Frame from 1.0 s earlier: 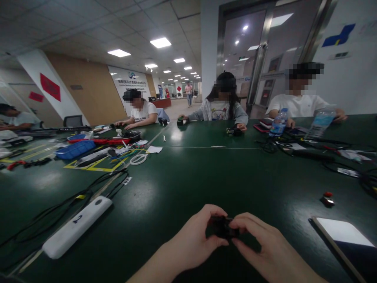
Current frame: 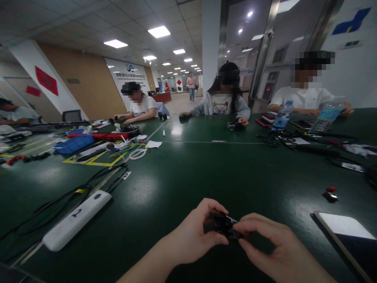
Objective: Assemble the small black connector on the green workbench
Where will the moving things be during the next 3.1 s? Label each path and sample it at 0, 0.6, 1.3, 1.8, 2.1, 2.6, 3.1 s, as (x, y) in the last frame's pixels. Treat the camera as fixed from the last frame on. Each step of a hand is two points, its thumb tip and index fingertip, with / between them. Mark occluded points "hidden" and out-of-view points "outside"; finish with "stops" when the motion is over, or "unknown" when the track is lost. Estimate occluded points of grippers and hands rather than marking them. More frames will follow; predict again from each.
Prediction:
small black connector: (226, 226) (226, 225) (227, 225) (226, 224) (226, 223) (224, 221) (211, 214)
left hand: (229, 245)/(226, 214) (228, 244)/(226, 214) (229, 242)/(227, 216) (229, 242)/(227, 215) (228, 238)/(225, 214) (232, 237)/(225, 209) (217, 219)/(217, 208)
right hand: (244, 236)/(232, 235) (246, 237)/(232, 234) (248, 236)/(232, 234) (247, 235)/(230, 233) (244, 231)/(229, 230) (240, 233)/(224, 223) (269, 236)/(264, 207)

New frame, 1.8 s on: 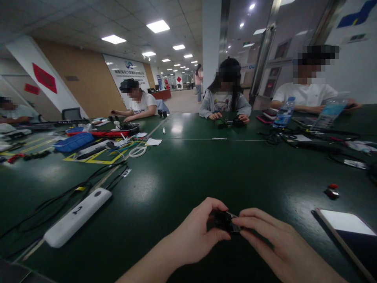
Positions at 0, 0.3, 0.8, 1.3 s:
small black connector: (226, 222) (226, 220) (224, 218) (211, 211)
left hand: (229, 239)/(227, 213) (228, 235)/(225, 211) (232, 234)/(225, 206) (217, 217)/(217, 206)
right hand: (248, 232)/(231, 230) (245, 229)/(229, 227) (240, 231)/(224, 220) (269, 233)/(265, 204)

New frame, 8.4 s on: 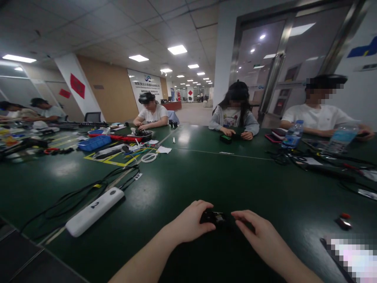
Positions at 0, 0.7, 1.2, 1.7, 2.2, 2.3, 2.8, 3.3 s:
small black connector: (217, 218) (222, 219) (224, 222) (226, 224) (226, 223) (226, 223) (231, 225) (231, 224)
left hand: (215, 229)/(215, 207) (212, 224)/(216, 209) (216, 225)/(220, 213) (217, 230)/(219, 221) (216, 228)/(220, 227) (216, 226)/(220, 228) (221, 230)/(225, 225) (222, 232)/(225, 224)
right hand: (238, 220)/(232, 219) (241, 223)/(232, 217) (235, 228)/(223, 222) (237, 232)/(225, 221) (235, 232)/(225, 222) (234, 233)/(225, 223) (237, 237)/(227, 220) (234, 238)/(229, 218)

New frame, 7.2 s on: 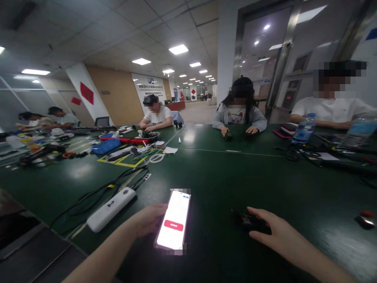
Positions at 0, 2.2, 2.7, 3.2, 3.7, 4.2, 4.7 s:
smartphone: (174, 220) (178, 206) stops
left hand: (177, 210)/(179, 212) (242, 225)/(232, 196) (239, 221)/(244, 215) (241, 225)/(247, 221) (242, 231)/(248, 222) (243, 230)/(247, 222) (239, 229)/(242, 212)
right hand: (253, 230)/(247, 209) (256, 228)/(248, 212) (253, 232)/(243, 216) stops

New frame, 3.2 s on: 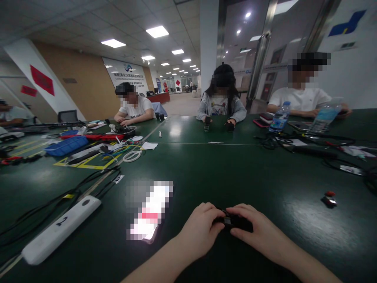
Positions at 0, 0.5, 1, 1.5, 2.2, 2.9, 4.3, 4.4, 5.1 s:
small black connector: (229, 221) (229, 222) (229, 222) (229, 220) (231, 222) (229, 219) (228, 216) (228, 218) (314, 221)
left hand: (222, 224)/(228, 218) (223, 230)/(229, 219) (224, 230)/(228, 219) (220, 228)/(224, 208) (228, 227)/(230, 219) (212, 204)/(216, 204) (223, 220)/(227, 214) (225, 222)/(230, 216) (226, 229)/(228, 216)
right hand: (234, 229)/(225, 212) (235, 231)/(225, 213) (235, 230)/(226, 212) (236, 231)/(226, 212) (234, 230)/(226, 215) (235, 231)/(227, 214) (232, 217)/(225, 213) (232, 219)/(226, 218) (338, 224)/(321, 213)

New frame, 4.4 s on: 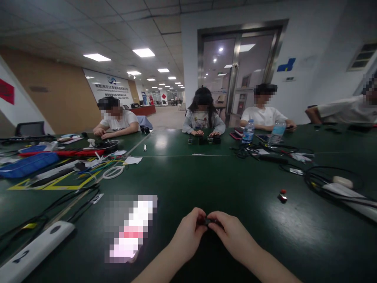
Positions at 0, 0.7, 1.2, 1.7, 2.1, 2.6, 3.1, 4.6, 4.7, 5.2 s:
small black connector: (207, 222) (271, 215) (270, 214) (271, 211) (274, 210) (283, 212) (282, 209) (275, 213) stops
left hand: (205, 227)/(209, 221) (206, 234)/(208, 221) (206, 234)/(208, 223) (206, 234)/(208, 224) (206, 235)/(209, 226) (206, 235)/(209, 227) stops
right hand: (211, 224)/(205, 223) (285, 214)/(276, 207) (284, 218)/(274, 213) (285, 217)/(276, 212) (288, 216)/(279, 213) (299, 214)/(289, 203) (294, 215)/(283, 208) (290, 221)/(277, 217) (289, 221)/(276, 216) (283, 220)/(273, 213)

